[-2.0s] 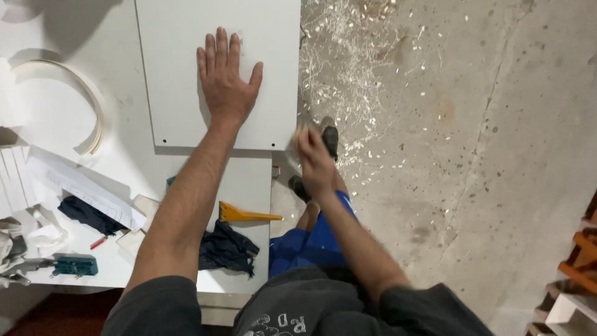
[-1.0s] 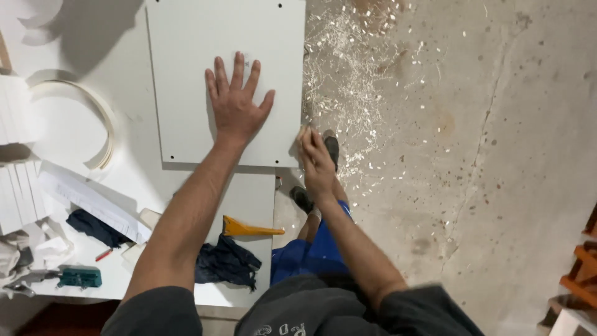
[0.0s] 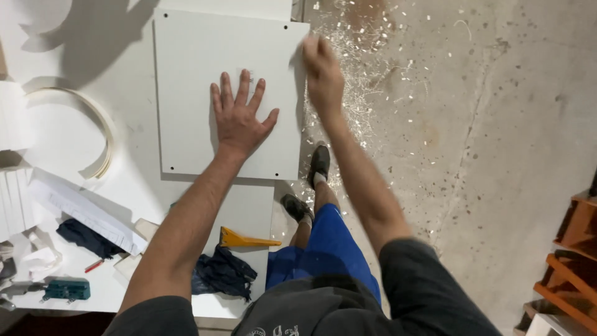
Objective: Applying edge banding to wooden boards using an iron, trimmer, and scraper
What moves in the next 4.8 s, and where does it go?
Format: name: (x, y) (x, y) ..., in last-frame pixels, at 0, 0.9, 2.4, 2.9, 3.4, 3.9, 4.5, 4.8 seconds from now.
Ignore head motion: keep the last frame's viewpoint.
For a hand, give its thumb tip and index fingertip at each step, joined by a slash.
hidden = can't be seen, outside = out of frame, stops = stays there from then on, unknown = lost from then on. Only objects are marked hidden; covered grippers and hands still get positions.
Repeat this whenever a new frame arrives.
small tan sanding block: (309, 45) (314, 16) (299, 41) (296, 29) (297, 20) (297, 22) (291, 150) (287, 131)
left hand: (277, 109)/(263, 81) (276, 107)/(262, 79) (271, 101)/(263, 77) (268, 102)/(261, 78) stops
right hand: (308, 56)/(303, 41) (309, 31)/(308, 19) (312, 46)/(307, 37) (294, 55)/(289, 43) (295, 28)/(297, 16) (300, 24)/(297, 14) (288, 150)/(287, 152) (283, 135)/(285, 129)

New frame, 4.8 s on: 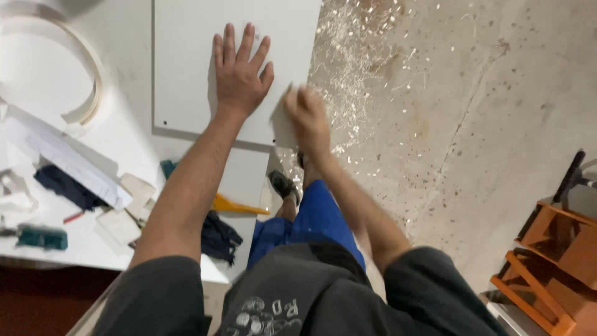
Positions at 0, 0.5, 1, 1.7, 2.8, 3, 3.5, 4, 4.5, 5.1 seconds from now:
small tan sanding block: (290, 97) outside (230, 185) (239, 182) (239, 182) (239, 182) (239, 182) (243, 178) (297, 135) (301, 137)
left hand: (269, 62)/(269, 38) (271, 65)/(268, 41) (267, 61)/(266, 39) (267, 63)/(266, 40) (266, 63)/(266, 43) (266, 62)/(266, 42) (268, 70)/(262, 47) (269, 82)/(265, 58) stops
right hand: (286, 100)/(288, 94) outside (226, 194)/(227, 186) (281, 102)/(281, 109) (302, 97)/(299, 114) (292, 129)/(289, 137) (297, 137)/(289, 140) (257, 186)/(240, 188) (298, 150)/(295, 142) (301, 143)/(301, 134)

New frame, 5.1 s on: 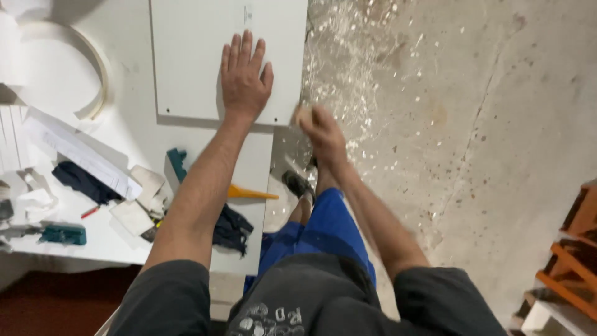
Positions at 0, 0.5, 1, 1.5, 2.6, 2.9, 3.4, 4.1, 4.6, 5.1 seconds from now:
white square board with corner holes and label: (229, 43) (226, 44) (227, 39) (226, 19) (230, 39) (233, 36) (232, 34) (232, 28) (230, 11) (226, 21)
small tan sanding block: (302, 116) (300, 111) (301, 82) outside (247, 186) stops
left hand: (269, 63)/(262, 39) (268, 63)/(260, 38) (267, 63)/(260, 41) (270, 66)/(264, 41) (267, 65)/(262, 44) (267, 66)/(262, 43) (266, 65)/(263, 44) (267, 67)/(264, 46) (265, 66)/(263, 45) (381, 80)/(377, 39)
right hand: (303, 121)/(302, 112) (299, 112)/(298, 119) (306, 84)/(304, 93) (315, 2)/outside (287, 122)/(302, 115) (301, 114)/(298, 114) (303, 107)/(298, 112) (300, 13)/(294, 28) (278, 104)/(285, 106) (411, 50)/(368, 42)

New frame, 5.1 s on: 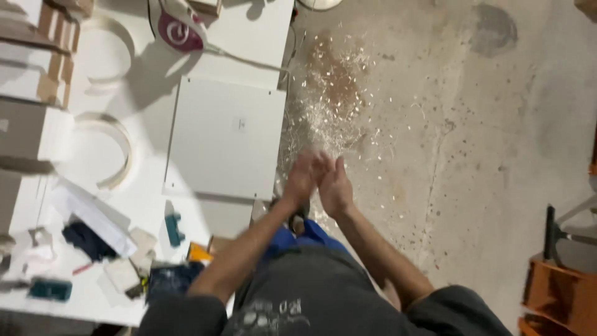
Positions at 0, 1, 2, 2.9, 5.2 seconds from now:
white square board with corner holes and label: (226, 138) (287, 133) outside outside hidden
left hand: (323, 179)/(323, 152) (237, 131)/(231, 136) outside outside outside
right hand: (345, 160)/(319, 151) (354, 141)/(334, 156) outside outside outside

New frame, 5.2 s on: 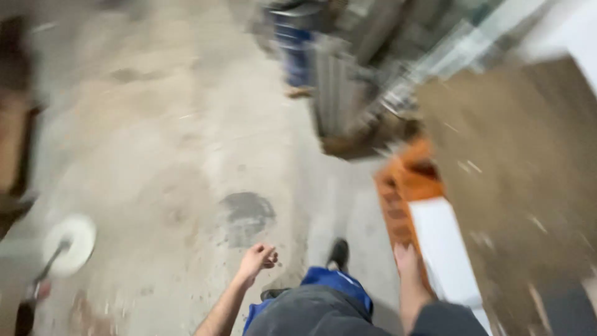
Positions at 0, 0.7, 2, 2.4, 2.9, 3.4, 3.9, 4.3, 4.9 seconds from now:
left hand: (274, 248)/(274, 256) outside outside outside outside outside outside outside outside
right hand: (410, 251)/(400, 244) outside outside outside outside outside outside outside outside

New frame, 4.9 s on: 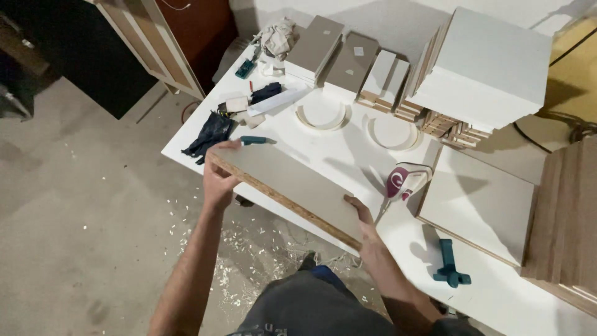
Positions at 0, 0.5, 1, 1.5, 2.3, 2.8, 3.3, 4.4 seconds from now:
white board with raw chipboard edge: (289, 191) (313, 158) (315, 159) (308, 151) (312, 146) (310, 143) (307, 149) (307, 150)
left hand: (255, 181)/(230, 144) (283, 134)/(271, 121) (285, 129)/(274, 116) (276, 135)/(266, 120) (269, 126)/(264, 115) (272, 110)/(268, 104) (267, 119)/(264, 113) (244, 127)/(254, 119)
right hand: (342, 194)/(333, 198) (353, 179)/(343, 181) (350, 189)/(340, 192) (363, 194)/(343, 205) (347, 136)/(347, 145) (355, 123)/(353, 126) (353, 116)/(354, 122) (329, 129)/(331, 134)

